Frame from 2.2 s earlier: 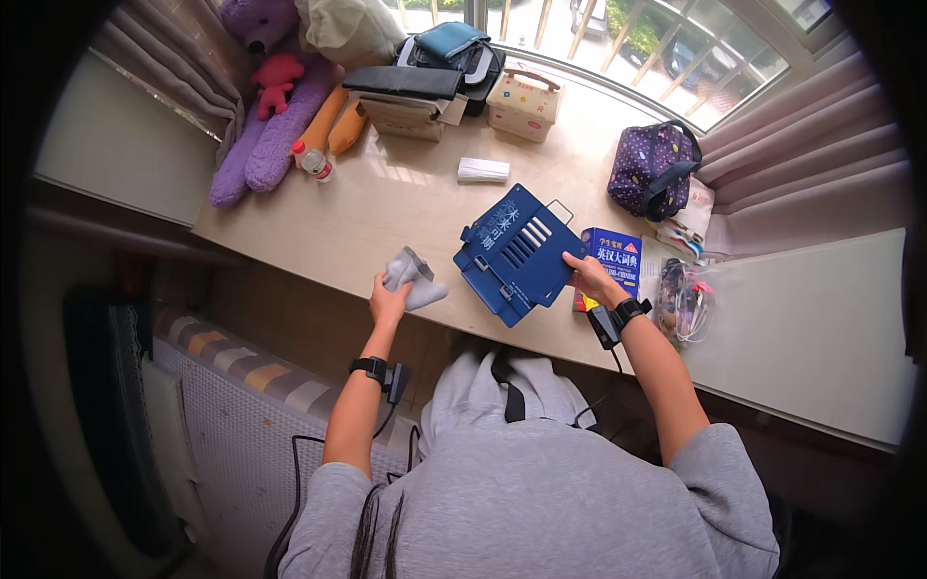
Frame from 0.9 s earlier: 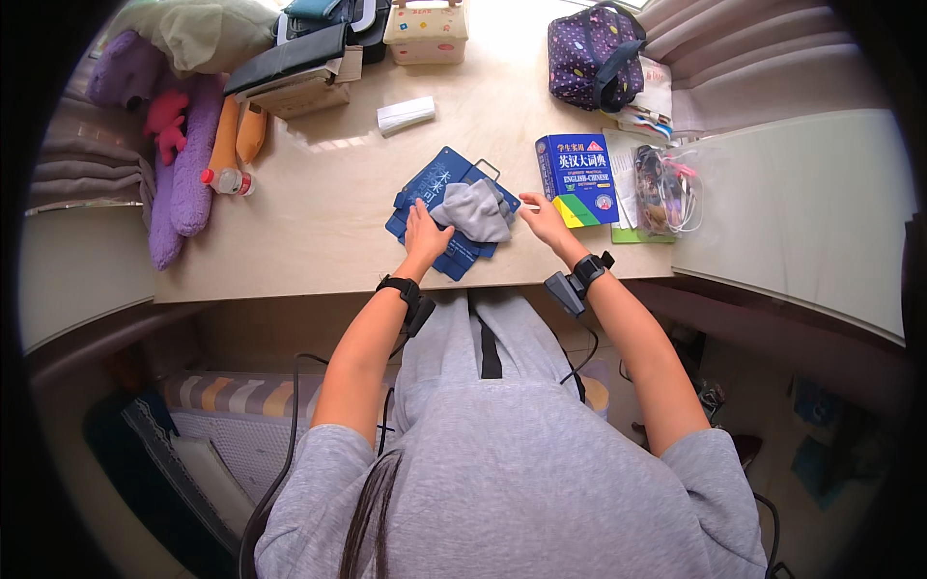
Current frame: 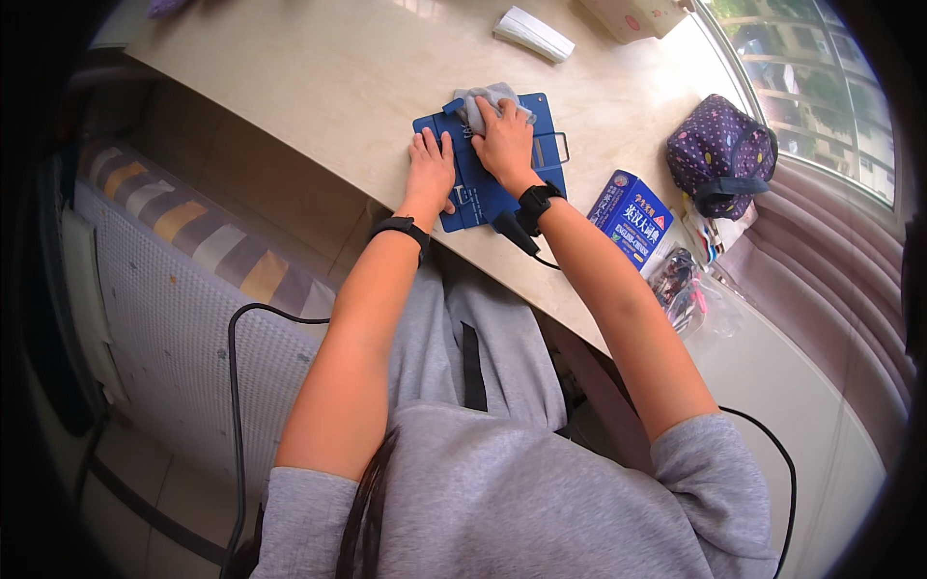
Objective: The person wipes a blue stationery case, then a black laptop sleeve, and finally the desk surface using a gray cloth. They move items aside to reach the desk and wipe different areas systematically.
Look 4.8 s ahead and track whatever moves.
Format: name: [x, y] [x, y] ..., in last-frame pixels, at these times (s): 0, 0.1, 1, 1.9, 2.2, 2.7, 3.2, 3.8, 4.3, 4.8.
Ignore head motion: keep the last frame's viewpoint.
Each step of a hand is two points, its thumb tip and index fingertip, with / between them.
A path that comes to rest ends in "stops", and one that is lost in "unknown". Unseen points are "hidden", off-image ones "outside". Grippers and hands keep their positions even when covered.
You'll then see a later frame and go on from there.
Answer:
gray cloth: [487, 107] [480, 117] [542, 133] [490, 186] [493, 171] [551, 177] [537, 181] [499, 197] [500, 200] [446, 150]
left hand: [445, 210]/[442, 135] [447, 209]/[445, 134] [455, 211]/[460, 141] [453, 205]/[461, 136] [459, 204]/[458, 130] [455, 205]/[455, 127] [451, 204]/[462, 127] [452, 203]/[463, 126] [409, 155]/[425, 134] [400, 152]/[432, 138]
right hand: [480, 141]/[480, 102] [470, 148]/[471, 110] [537, 134]/[558, 111] [480, 206]/[490, 173] [488, 187]/[502, 159] [546, 195]/[564, 170] [536, 200]/[550, 174] [497, 224]/[502, 190] [498, 215]/[511, 184] [436, 156]/[451, 131]

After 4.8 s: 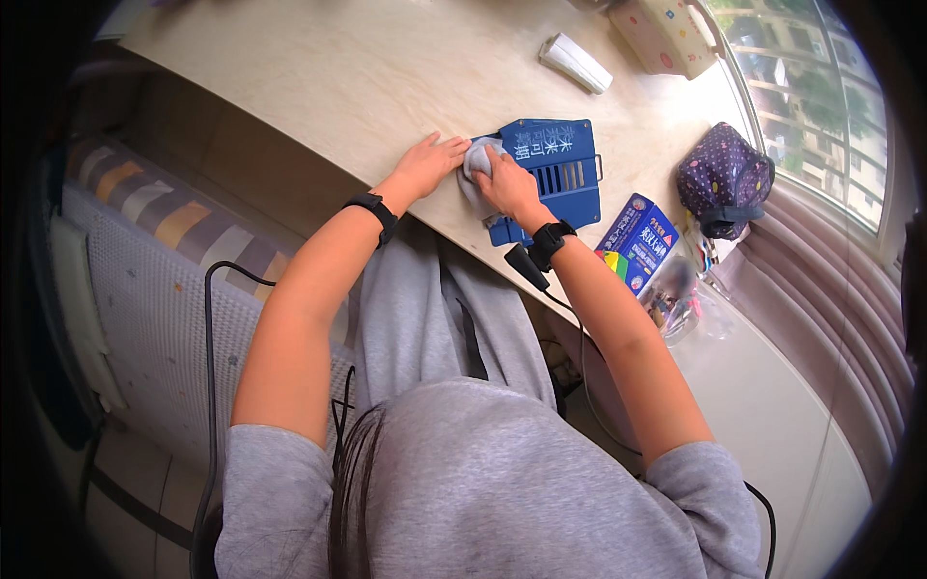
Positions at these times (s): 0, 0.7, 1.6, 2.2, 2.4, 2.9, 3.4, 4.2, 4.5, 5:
gray cloth: [481, 168] [475, 179] [468, 181] [476, 180] [499, 199] [551, 213] [587, 205] [591, 219] [551, 226] [548, 201]
left hand: [435, 167]/[466, 154] [436, 185]/[463, 157] [435, 188]/[464, 159] [438, 184]/[465, 156] [435, 180]/[467, 154] [433, 169]/[464, 146] [481, 222]/[494, 155] [478, 225]/[491, 154] unknown
right hand: [475, 176]/[486, 149] [464, 179]/[492, 153] [459, 177]/[491, 144] [469, 180]/[490, 143] [504, 202]/[513, 175] [552, 226]/[561, 193] [587, 210]/[606, 182] [586, 227]/[605, 197] [545, 252]/[559, 211] [541, 223]/[560, 185]

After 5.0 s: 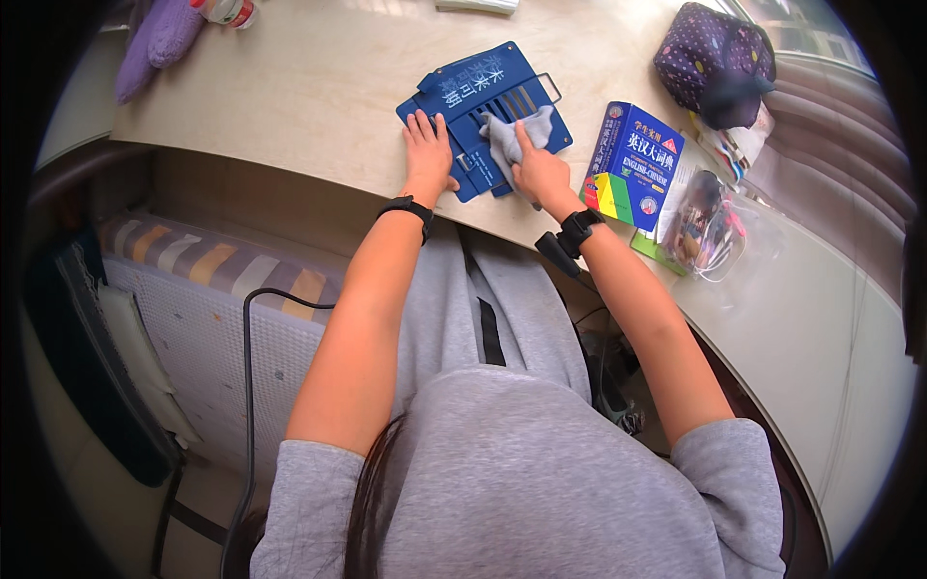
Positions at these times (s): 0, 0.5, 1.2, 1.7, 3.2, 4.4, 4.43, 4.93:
gray cloth: [514, 142] [486, 157] [498, 137] [496, 98] [481, 110] [549, 152] [545, 147] [494, 89]
right hand: [515, 168]/[521, 122] [487, 174]/[483, 132] [507, 119]/[515, 96] [491, 96]/[508, 70] [475, 119]/[477, 92] [554, 145]/[565, 124] [548, 139]/[558, 117] [490, 93]/[492, 69]

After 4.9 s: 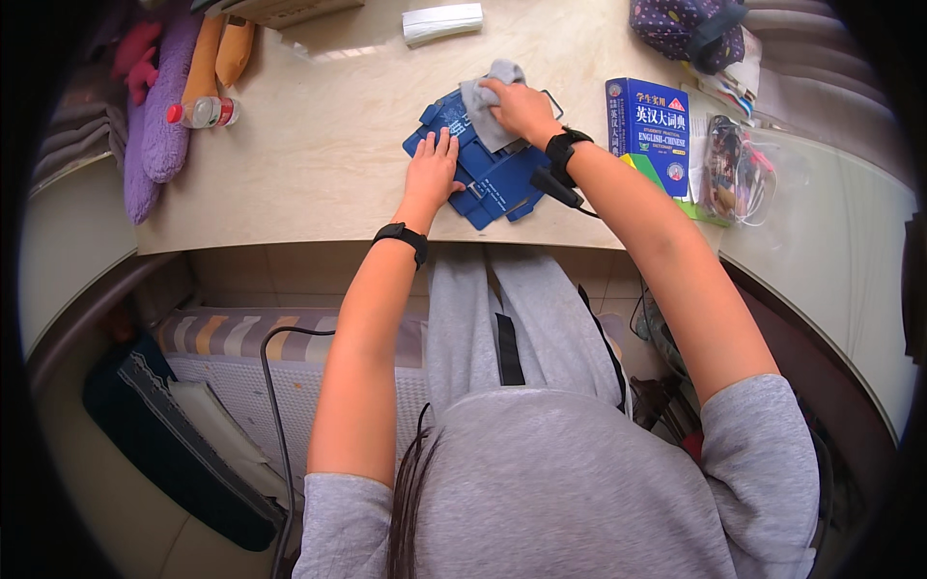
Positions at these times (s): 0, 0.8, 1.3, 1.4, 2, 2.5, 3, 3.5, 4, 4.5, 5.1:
blue folding book stand: [485, 146] [485, 146] [492, 147] [494, 146] [495, 149] [433, 80] [733, 121] [780, 70] [751, 71] [741, 67] [756, 68]
gray cloth: [492, 106] [590, 165] [592, 177] [587, 187] [585, 187] [580, 192] [580, 192] [580, 192] [580, 192] [580, 192] [581, 177]
left hand: [458, 187]/[454, 139] [465, 189]/[460, 139] [444, 126]/[433, 108] [441, 123]/[426, 108] [457, 128]/[443, 123] [370, 64]/[365, 63] [670, 39]/[652, 38] [755, 49]/[743, 62] [642, 62]/[634, 77] [580, 121]/[551, 108] [564, 157]/[537, 153]
right hand: [491, 111]/[483, 87] [591, 174]/[600, 144] [595, 207]/[623, 170] [597, 217]/[627, 181] [604, 209]/[609, 188] [555, 150]/[569, 128] [732, 171]/[712, 148] [771, 104]/[765, 97] [741, 88]/[733, 83] [725, 80]/[716, 88] [648, 157]/[636, 145]

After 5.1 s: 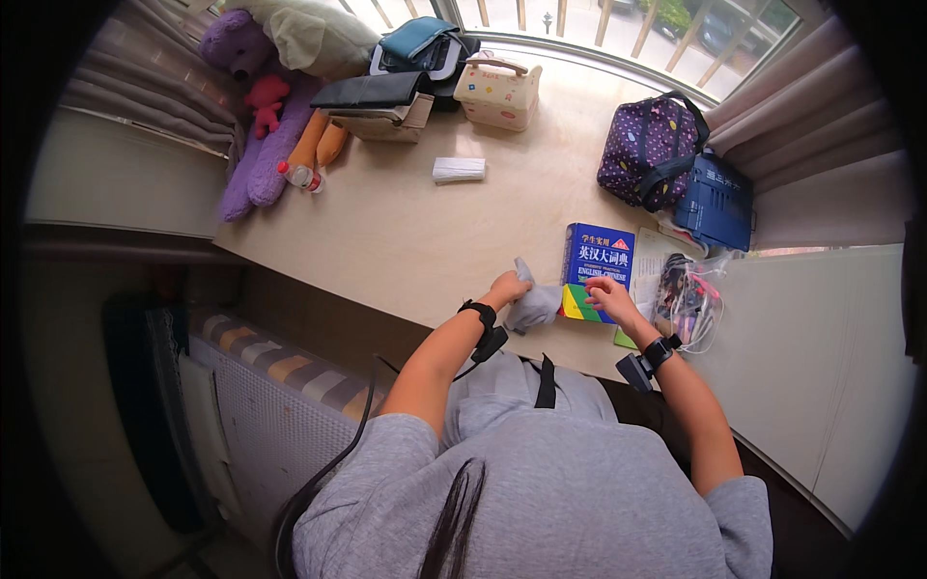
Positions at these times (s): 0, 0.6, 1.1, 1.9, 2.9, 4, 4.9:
gray cloth: [533, 300] [495, 246] [489, 249] [489, 249] [489, 249] [489, 249] hidden
black laptop sleeve: [369, 90] [369, 90] [369, 90] [382, 60] [409, 212] [307, 252] [401, 244]
left hand: [532, 286]/[517, 281] [410, 264]/[407, 267] [362, 111]/[368, 117] [367, 48]/[369, 52] [381, 177]/[374, 157] [316, 229]/[328, 207] [333, 210]/[328, 208]
right hand: [591, 288]/[586, 279] [510, 279]/[519, 244] [505, 275]/[518, 259] [503, 266]/[502, 243] [439, 190]/[414, 194] [332, 213]/[344, 189] [488, 240]/[499, 247]

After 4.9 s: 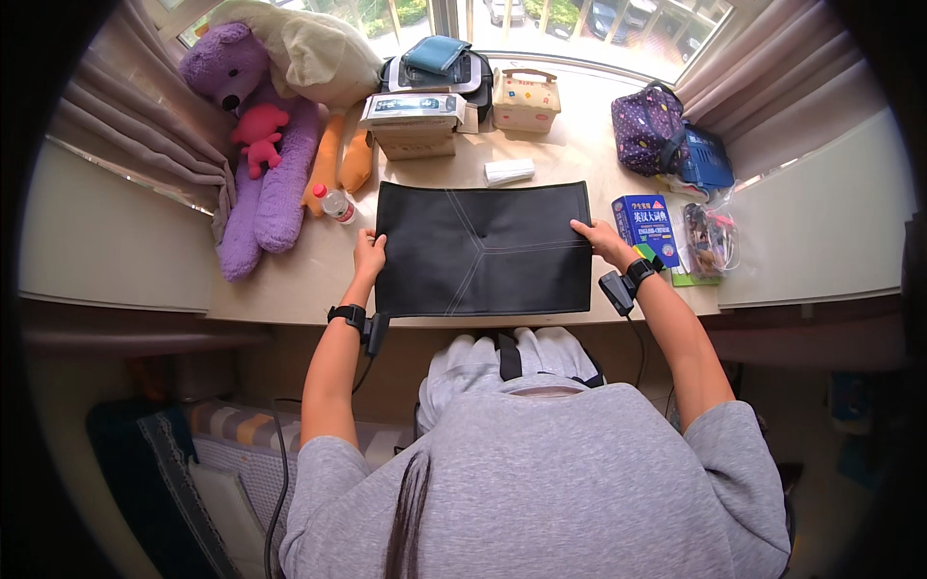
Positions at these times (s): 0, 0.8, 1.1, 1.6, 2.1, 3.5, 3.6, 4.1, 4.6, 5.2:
gray cloth: hidden [562, 233] [570, 229] [496, 293] [520, 207] [409, 250] [436, 247] [398, 248] [515, 236] [455, 246]
black laptop sleeve: [482, 249] [460, 270] stops
left hand: [382, 235]/[372, 235] [470, 319]/[445, 274] [469, 319]/[443, 272] [464, 314]/[441, 266] [467, 314]/[440, 267] [374, 255]/[396, 270] stops
right hand: [571, 223]/[572, 231] [554, 257]/[557, 224] [573, 230]/[577, 215] [520, 297]/[497, 279] [523, 220]/[516, 196] [418, 259]/[414, 234] [445, 256]/[440, 230] [405, 257]/[404, 233] [518, 241]/[523, 220] [470, 254]/[463, 229]

